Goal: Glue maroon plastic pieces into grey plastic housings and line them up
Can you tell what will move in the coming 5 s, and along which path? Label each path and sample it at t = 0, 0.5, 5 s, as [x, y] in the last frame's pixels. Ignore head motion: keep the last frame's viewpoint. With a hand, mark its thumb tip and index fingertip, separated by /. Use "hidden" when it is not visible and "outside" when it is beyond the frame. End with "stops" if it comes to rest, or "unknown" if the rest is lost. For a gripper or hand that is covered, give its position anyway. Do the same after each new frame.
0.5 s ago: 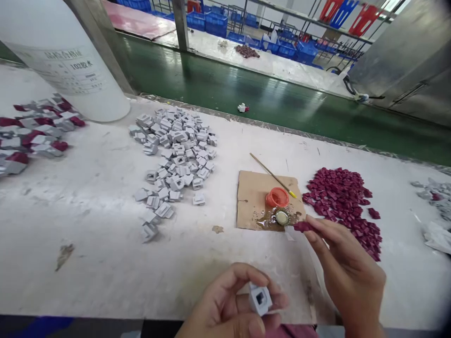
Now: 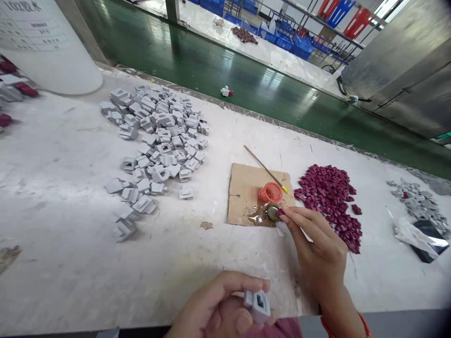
grey plastic housing: hidden [254, 300] [214, 75]
maroon plastic piece: [280, 213] [280, 212] [219, 75]

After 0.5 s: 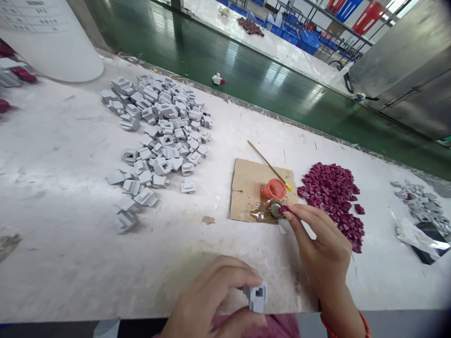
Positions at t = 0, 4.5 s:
grey plastic housing: [257, 296] [220, 64]
maroon plastic piece: [283, 209] [225, 65]

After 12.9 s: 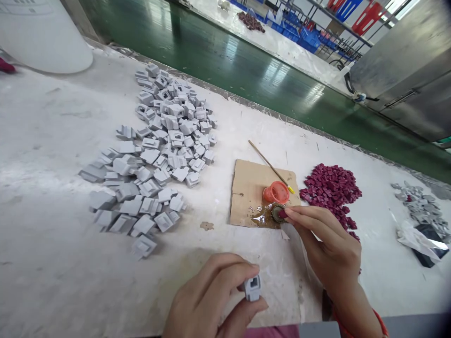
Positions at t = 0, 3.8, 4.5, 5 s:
grey plastic housing: [252, 287] [236, 69] stops
maroon plastic piece: [283, 214] [242, 69] stops
right hand: [294, 219]/[285, 214] [310, 220]/[304, 215] [298, 218]/[288, 213] [299, 218]/[287, 214]

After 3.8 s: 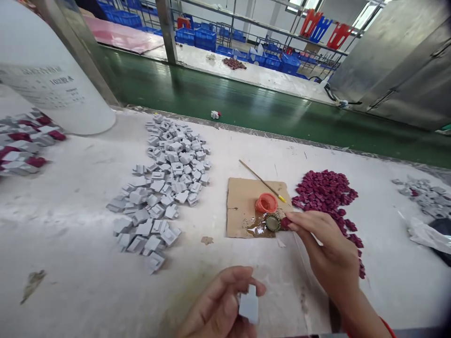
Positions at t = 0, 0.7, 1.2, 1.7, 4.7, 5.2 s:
grey plastic housing: hidden hidden [247, 285] [246, 280] [235, 117] [235, 117]
maroon plastic piece: [285, 223] [279, 223] [280, 223] [265, 277] [239, 115] [239, 115]
right hand: [296, 224]/[287, 220] [288, 224]/[275, 220] [289, 224]/[276, 221] [272, 280]/[268, 274] unknown

